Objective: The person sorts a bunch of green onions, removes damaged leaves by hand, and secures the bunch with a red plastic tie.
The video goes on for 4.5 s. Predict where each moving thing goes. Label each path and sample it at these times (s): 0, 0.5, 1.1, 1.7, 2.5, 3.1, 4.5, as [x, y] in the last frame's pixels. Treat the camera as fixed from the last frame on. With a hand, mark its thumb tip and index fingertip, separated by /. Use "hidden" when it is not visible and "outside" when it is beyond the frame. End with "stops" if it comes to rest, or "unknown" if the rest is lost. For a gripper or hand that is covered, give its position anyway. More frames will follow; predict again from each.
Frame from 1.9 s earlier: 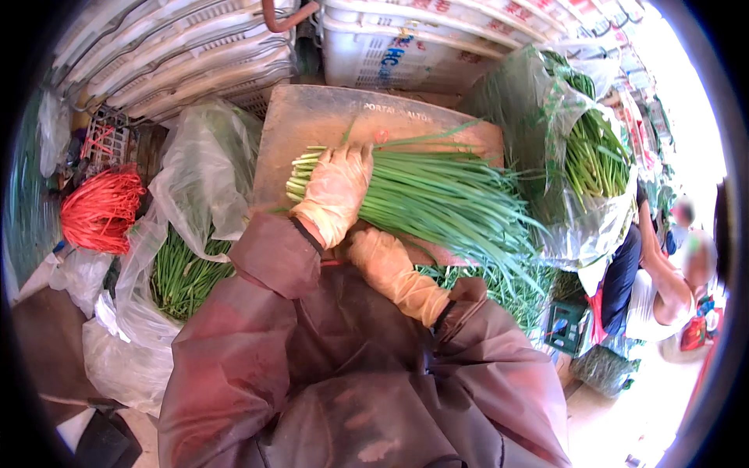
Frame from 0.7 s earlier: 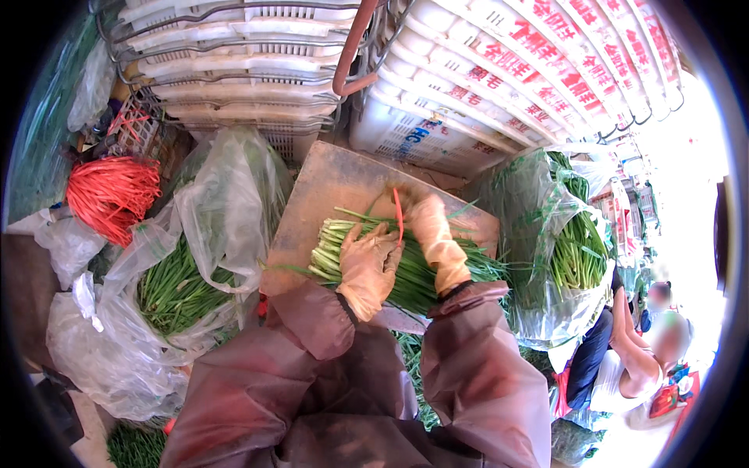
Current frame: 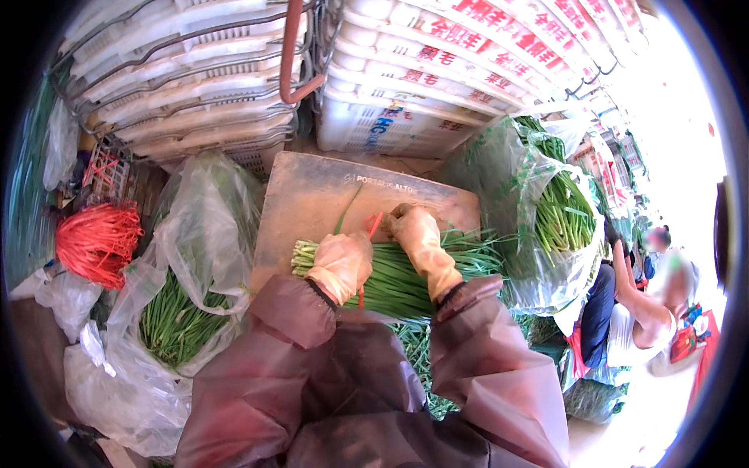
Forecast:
bunch of green onions: [396, 275] [390, 283] [386, 296] [387, 294] [392, 266] [392, 266] [484, 266]
red plastic tie: [372, 232] [394, 226] [363, 266] [359, 262] [372, 262] hidden [380, 213]
left hand: [363, 252]/[359, 254] [381, 260]/[377, 253] [350, 285]/[354, 271] [349, 280]/[346, 274] [359, 291]/[366, 231] [378, 284]/[393, 259] [399, 247]/[415, 233]
right hand: [382, 218]/[392, 219] [375, 226]/[378, 229] [361, 271]/[361, 263] [370, 265]/[363, 256] [381, 221]/[381, 225] [399, 301]/[409, 307] [457, 289]/[462, 264]

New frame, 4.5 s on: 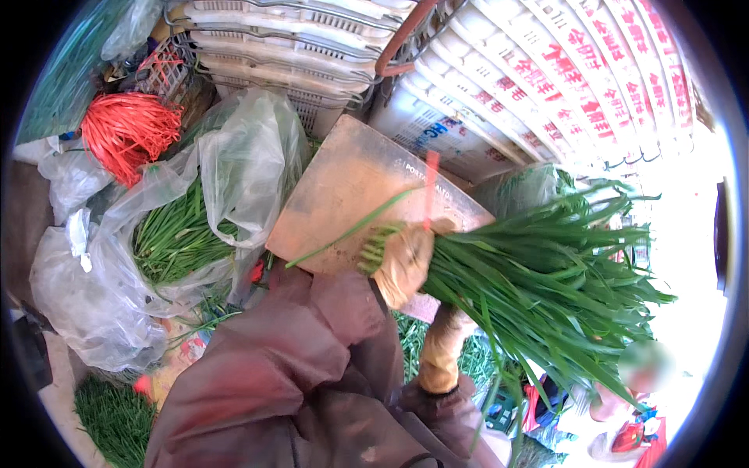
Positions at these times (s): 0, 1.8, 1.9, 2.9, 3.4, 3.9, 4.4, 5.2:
bunch of green onions: [503, 275] [424, 237] [427, 232] [434, 235] [416, 232] [423, 233] [414, 230] [415, 231]
red plastic tie: [429, 199] hidden hidden [408, 195] [369, 236] [373, 248] [362, 235] [369, 229]
left hand: [437, 234]/[451, 228] [359, 261]/[361, 233] [364, 264]/[363, 237] [393, 248]/[399, 237] [369, 227]/[372, 232] [376, 237]/[374, 235] [358, 210]/[360, 216] [379, 206]/[377, 213]
right hand: [471, 290]/[479, 271] [385, 219]/[374, 241] [382, 217]/[372, 239] [417, 253]/[428, 230] [365, 276]/[389, 266] [369, 275]/[390, 267] [395, 281]/[405, 269] [347, 288]/[367, 274]

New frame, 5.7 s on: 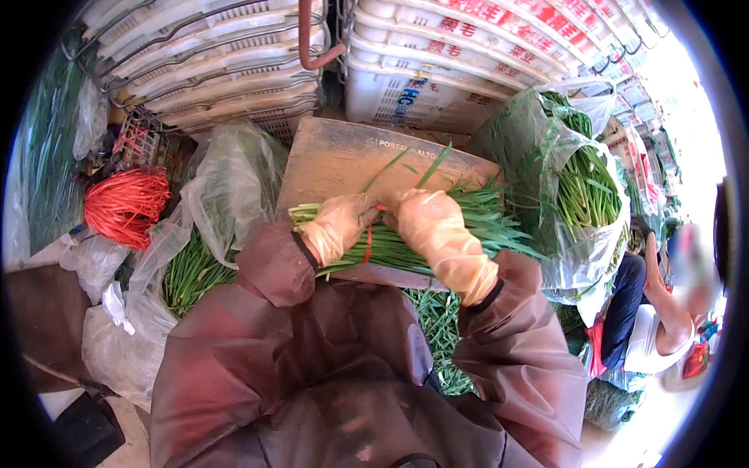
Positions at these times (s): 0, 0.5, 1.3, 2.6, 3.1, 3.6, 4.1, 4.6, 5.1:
bunch of green onions: [410, 234] [414, 231] [427, 221] [322, 269] [255, 304] [254, 332] outside outside hidden
red plastic tie: [370, 234] [370, 240] [384, 238] [203, 302] [180, 364] [190, 407] hidden hidden hidden
left hand: [379, 214]/[377, 204] [361, 253]/[362, 199] [369, 233]/[364, 199] [294, 352]/[218, 297] [188, 380]/[175, 344] [202, 404]/[202, 386] outside [256, 332]/[257, 321] [189, 296]/[189, 286]
right hand: [402, 216]/[401, 205] [374, 190]/[369, 213] [367, 311]/[371, 305] [180, 423]/[62, 371] [181, 358]/[148, 335] [249, 385]/[244, 384] [278, 366]/[268, 361] [280, 317]/[279, 304] [175, 217]/[178, 204]

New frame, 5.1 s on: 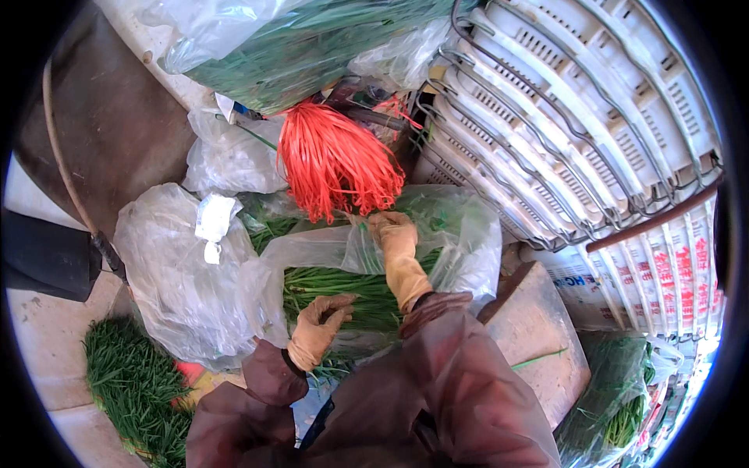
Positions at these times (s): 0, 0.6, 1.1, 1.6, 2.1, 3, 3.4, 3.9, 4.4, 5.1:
red plastic tie: hidden [347, 226] [524, 361] [544, 384] [467, 434] [550, 360] stops
red plastic tie: hidden [330, 240] [476, 352] [497, 364] [465, 364] [178, 352] [162, 252] [193, 248] stops
clear plastic bag of green onions: [374, 275] [374, 275] [374, 275] [374, 275] [374, 275] [374, 275] [374, 275] [374, 275] [339, 259] [340, 254]
left hand: [338, 311]/[342, 301] [344, 170]/[312, 133] [278, 246]/[279, 217] [426, 396]/[446, 363] [519, 432]/[537, 415] [135, 306]/[153, 291] [138, 208]/[136, 204] [310, 303]/[312, 290] [277, 213]/[256, 178] [278, 233]/[254, 198]
right hand: [368, 221]/[377, 212] [341, 266]/[343, 262] [551, 401]/[550, 386] [534, 403]/[535, 394] [503, 420]/[497, 416] [520, 374]/[520, 352] [525, 375]/[529, 350] [343, 329]/[321, 289] [339, 307]/[326, 256] [345, 300]/[340, 278]

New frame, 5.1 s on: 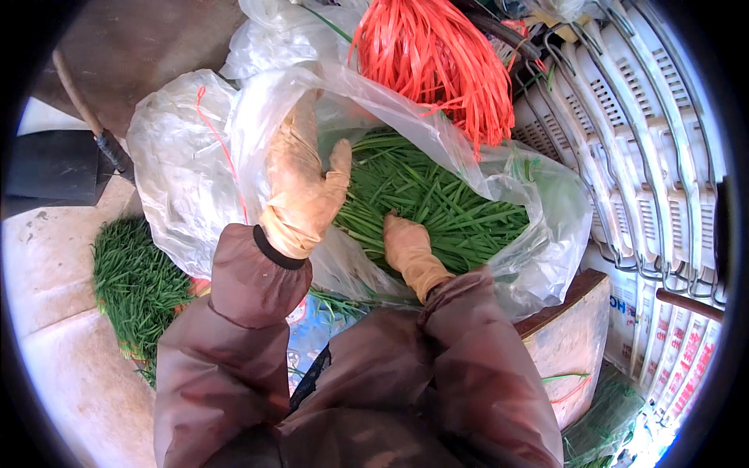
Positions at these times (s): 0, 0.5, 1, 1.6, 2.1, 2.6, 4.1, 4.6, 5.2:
bunch of green onions: [415, 228] [428, 201] [390, 242] [435, 257] [465, 291] hidden outside outside outside
clear plastic bag of green onions: [410, 187] [421, 203] [432, 204] stops
left hand: [338, 145]/[313, 88] [316, 215]/[278, 156] [372, 242]/[366, 193] [447, 318]/[421, 206] [403, 272]/[408, 207] [381, 333]/[393, 298] outside outside outside
right hand: [395, 238]/[395, 211] [439, 230]/[450, 172] [407, 286]/[410, 215] [410, 280]/[453, 187] [430, 296]/[466, 246] unknown

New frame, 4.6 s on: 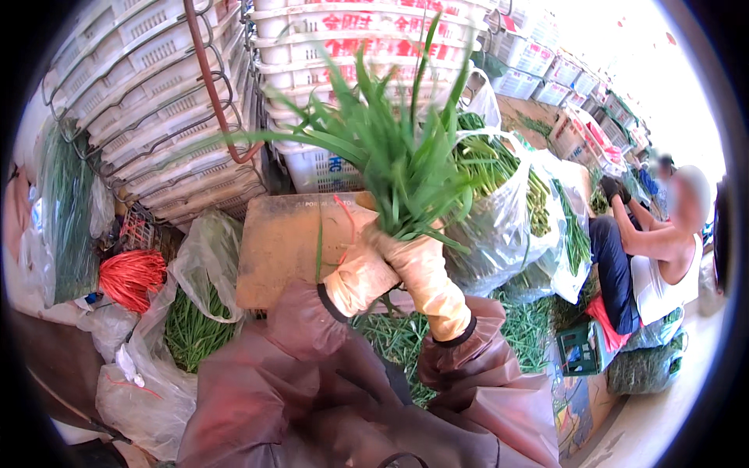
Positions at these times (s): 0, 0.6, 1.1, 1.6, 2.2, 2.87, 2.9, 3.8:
bunch of green onions: [400, 199] [347, 367] [327, 388] [349, 391] [351, 394] [354, 394] [355, 395] [346, 391]
left hand: [399, 260]/[393, 215] [353, 327]/[410, 310] [304, 439]/[331, 414] [321, 433]/[333, 418] [325, 429]/[333, 411] [326, 430]/[328, 408] [327, 430]/[329, 408] [311, 428]/[312, 414]
right hand: [358, 232]/[371, 199] [350, 378]/[333, 350] [400, 369]/[411, 340] [479, 362]/[496, 343] [435, 369]/[440, 365] [487, 348]/[471, 349] [501, 344]/[485, 344] [387, 374]/[392, 372]

